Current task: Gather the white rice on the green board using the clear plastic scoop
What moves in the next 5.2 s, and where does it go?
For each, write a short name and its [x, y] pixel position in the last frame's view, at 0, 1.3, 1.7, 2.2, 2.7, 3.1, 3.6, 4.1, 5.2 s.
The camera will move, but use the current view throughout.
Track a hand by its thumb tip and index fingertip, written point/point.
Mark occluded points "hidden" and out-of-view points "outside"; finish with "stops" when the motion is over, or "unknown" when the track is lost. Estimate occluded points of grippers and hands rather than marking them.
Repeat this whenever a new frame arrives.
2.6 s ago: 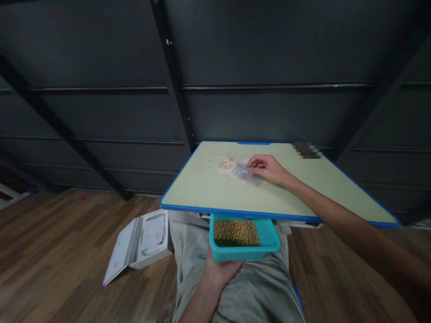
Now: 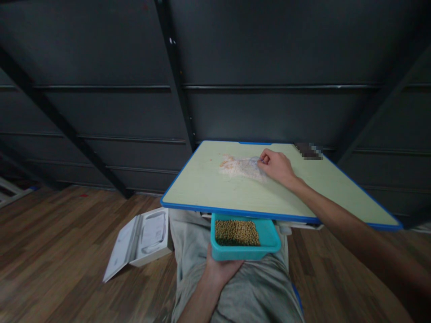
clear plastic semicircular scoop: [253, 166] [253, 167] [250, 169] [251, 171] [253, 168] [255, 167] [243, 169] [234, 174] [253, 160]
pile of white rice: [241, 169] [241, 168] [240, 168] [240, 169] [240, 169] [241, 169] [241, 171] [231, 169] [240, 171]
right hand: [261, 163]/[262, 163] [257, 164]/[258, 165] [257, 166]/[258, 168] [258, 167]/[260, 168] [259, 164]/[260, 164] [259, 161]/[255, 159] [248, 162]/[252, 170] [240, 169]/[247, 178] [261, 159]/[252, 150]

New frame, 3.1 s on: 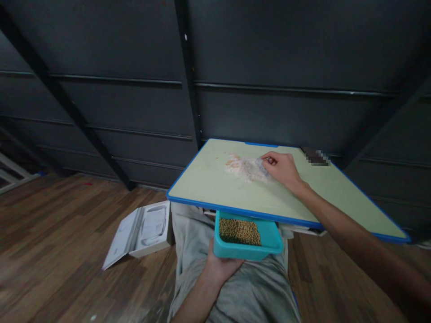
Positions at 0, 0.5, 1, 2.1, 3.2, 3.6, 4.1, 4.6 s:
clear plastic semicircular scoop: [261, 168] [249, 169] [239, 173] [259, 161] [259, 172] [255, 172] [248, 177] [247, 178]
pile of white rice: [246, 169] [245, 170] [237, 168] [244, 171] [243, 171] [242, 172] [238, 171] [238, 171]
right hand: [265, 161]/[261, 160] [254, 162]/[258, 170] [246, 169]/[252, 178] [267, 160]/[258, 151] [263, 167]/[258, 165] [258, 165]/[252, 164] [248, 167]/[248, 173] [247, 166]/[248, 173]

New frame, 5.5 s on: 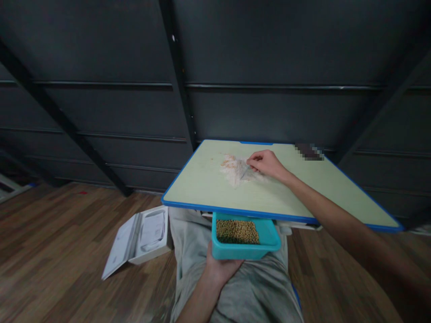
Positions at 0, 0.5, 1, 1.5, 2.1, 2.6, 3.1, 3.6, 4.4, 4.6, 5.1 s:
clear plastic semicircular scoop: [245, 170] [254, 170] [253, 169] [250, 172] [254, 178] [253, 186] [248, 198] [256, 161] [256, 161] [257, 163] [255, 167]
right hand: [249, 163]/[248, 167] [254, 160]/[254, 165] [254, 164]/[250, 164] [253, 169]/[250, 171] [256, 173]/[252, 174] [252, 181]/[250, 180] [246, 194]/[244, 192] [259, 156]/[254, 151] [259, 152]/[256, 153] [260, 155]/[256, 157] [256, 161]/[253, 161]

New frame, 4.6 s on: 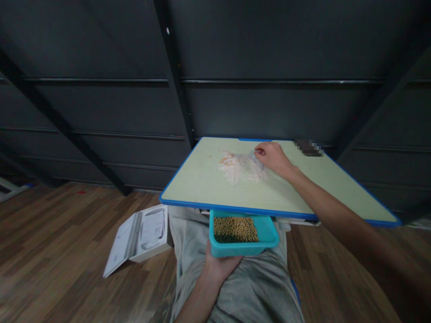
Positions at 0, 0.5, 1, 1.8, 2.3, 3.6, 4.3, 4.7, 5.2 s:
clear plastic semicircular scoop: [256, 161] [253, 165] [250, 174] [247, 180] [247, 181] [247, 183] [207, 192] [225, 191] [229, 193]
teal plastic tub of beans: [243, 232] [244, 232] [243, 232] [243, 232] [240, 231] [236, 232] [232, 234] stops
left hand: [224, 226]/[230, 217] [224, 225]/[228, 218] [224, 226]/[231, 220] [225, 227]/[233, 215] [222, 226]/[228, 214] [217, 231]/[224, 217] stops
right hand: [258, 152]/[255, 154] [255, 158]/[251, 159] [251, 169]/[249, 167] [246, 173]/[242, 176] [247, 174]/[245, 177] [249, 175]/[247, 178] [208, 185]/[204, 188] [227, 184]/[222, 185] [229, 186]/[224, 190]

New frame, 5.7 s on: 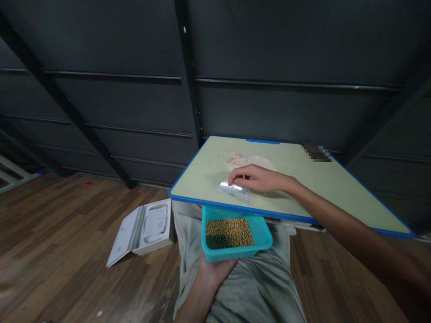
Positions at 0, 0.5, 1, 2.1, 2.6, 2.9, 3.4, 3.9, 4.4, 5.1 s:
clear plastic semicircular scoop: [235, 191] [239, 188] [255, 199] [254, 168] [260, 170] [260, 174] [264, 181] [258, 183] [265, 184] [265, 188]
teal plastic tub of beans: [236, 234] [236, 235] [236, 234] [248, 238] stops
pile of white rice: [249, 162] [249, 162] [249, 162] [244, 172] stops
left hand: [219, 231]/[224, 217] [217, 229]/[224, 220] [218, 229]/[223, 218] [231, 233]/[236, 221] stops
right hand: [235, 183]/[229, 188] [240, 183]/[234, 188] [255, 193]/[252, 200] [257, 161]/[253, 164] [261, 162]/[260, 166] [259, 165]/[258, 169] [262, 173]/[263, 177] [258, 175]/[255, 178] [262, 176]/[264, 180] [261, 179]/[262, 183]

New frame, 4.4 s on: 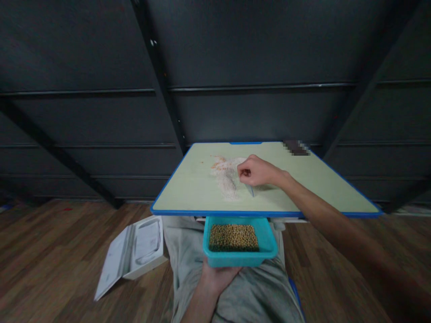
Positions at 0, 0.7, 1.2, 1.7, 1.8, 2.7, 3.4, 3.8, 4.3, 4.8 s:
clear plastic semicircular scoop: [249, 186] [249, 190] [238, 183] [252, 183] [253, 183] [248, 194] [255, 193] [248, 177] [219, 149] [209, 151]
left hand: [222, 238]/[227, 224] [223, 238]/[228, 225] [223, 239]/[228, 225] [224, 239]/[230, 225] [224, 238]/[231, 224] [224, 237]/[231, 224] [225, 238]/[231, 227] [224, 236]/[232, 223] [227, 234]/[236, 221] [225, 235]/[238, 226]
right hand: [245, 178]/[247, 182] [244, 181]/[246, 185] [237, 174]/[235, 178] [251, 174]/[252, 177] [251, 173]/[252, 177] [243, 187]/[244, 188] [246, 189]/[252, 188] [242, 169]/[246, 173] [223, 145]/[223, 148] [213, 146]/[213, 150]

